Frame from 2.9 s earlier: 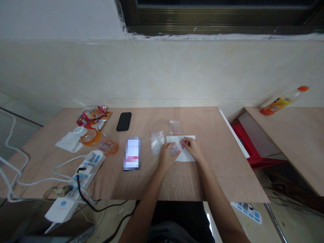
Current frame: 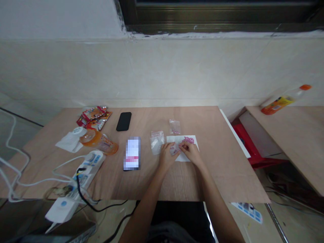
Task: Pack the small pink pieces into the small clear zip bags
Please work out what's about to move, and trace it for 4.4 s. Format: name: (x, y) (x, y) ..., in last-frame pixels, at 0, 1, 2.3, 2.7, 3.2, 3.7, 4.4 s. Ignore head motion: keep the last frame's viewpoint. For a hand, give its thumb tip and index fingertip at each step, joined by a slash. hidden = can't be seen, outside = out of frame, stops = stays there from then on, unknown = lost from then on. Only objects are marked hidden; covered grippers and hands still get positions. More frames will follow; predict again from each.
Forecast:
right hand: (180, 146)/(179, 147) (186, 147)/(185, 145) (188, 148)/(186, 146) (188, 148)/(186, 145) (189, 147)/(186, 145) (191, 149)/(188, 146) (180, 148)/(180, 148)

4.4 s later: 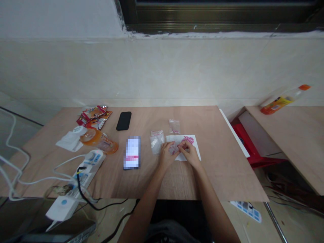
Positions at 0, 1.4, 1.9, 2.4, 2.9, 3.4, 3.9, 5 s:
small clear zip bag: (173, 148) (179, 157) (178, 161) (177, 161) (178, 160) (178, 159) (190, 128) (184, 127)
left hand: (178, 151)/(175, 142) (176, 153)/(174, 153) (179, 156)/(178, 157) (178, 156)/(178, 157) (176, 155)/(177, 156) (176, 154)/(176, 156) (172, 152)/(173, 150) (167, 150)/(167, 148)
right hand: (179, 147)/(180, 148) (184, 154)/(185, 150) (182, 157)/(180, 153) (181, 158)/(180, 152) (184, 155)/(182, 150) (185, 155)/(183, 152) (197, 124)/(199, 121) (189, 137)/(189, 132)

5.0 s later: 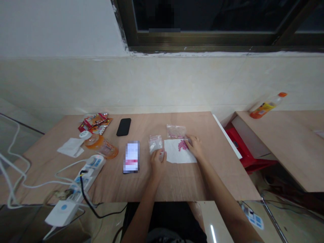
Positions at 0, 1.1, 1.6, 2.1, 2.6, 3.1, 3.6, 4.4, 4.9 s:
small clear zip bag: hidden (157, 142) (160, 144) (174, 149) (174, 150) (174, 150) (174, 150) (175, 156) (175, 152)
left hand: (165, 153)/(165, 151) (160, 144)/(149, 137) (164, 147)/(158, 137) (177, 155)/(174, 142) (176, 155)/(173, 142) (177, 155)/(173, 142) (177, 155)/(174, 144) (177, 152)/(178, 156) (178, 155)/(178, 157)
right hand: (185, 140)/(185, 136) (198, 151)/(189, 149) (197, 152)/(189, 151) (180, 152)/(179, 150) (178, 150)/(178, 150) (178, 150)/(177, 152) (177, 151)/(176, 150) (176, 155)/(178, 158) (181, 148)/(181, 151)

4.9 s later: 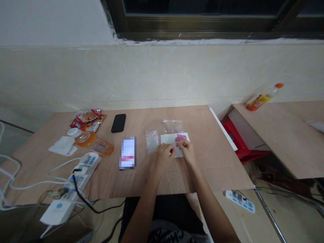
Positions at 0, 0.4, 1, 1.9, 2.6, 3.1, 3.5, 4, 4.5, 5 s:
small clear zip bag: (171, 146) (172, 145) (171, 144) (172, 147) (171, 147) (171, 148) (171, 148) (172, 148) (172, 151) (172, 155)
white paper tissue: (176, 145) (176, 145) (176, 145) (176, 145) (176, 145) (176, 145) (176, 145) (176, 145) (175, 150) (176, 155)
left hand: (174, 149)/(174, 152) (177, 151)/(172, 137) (175, 148)/(171, 138) (175, 150)/(172, 141) (175, 151)/(172, 142) (175, 151)/(172, 143) (174, 151)/(172, 143) (175, 152)/(172, 143) (175, 156)/(173, 148) (176, 160)/(173, 150)
right hand: (178, 142)/(178, 146) (177, 144)/(177, 147) (187, 145)/(187, 144) (179, 145)/(178, 146) (183, 145)/(184, 144) (183, 145)/(183, 145) (177, 149)/(175, 148) (180, 149)/(178, 148) (181, 154)/(179, 154) (187, 154)/(184, 152)

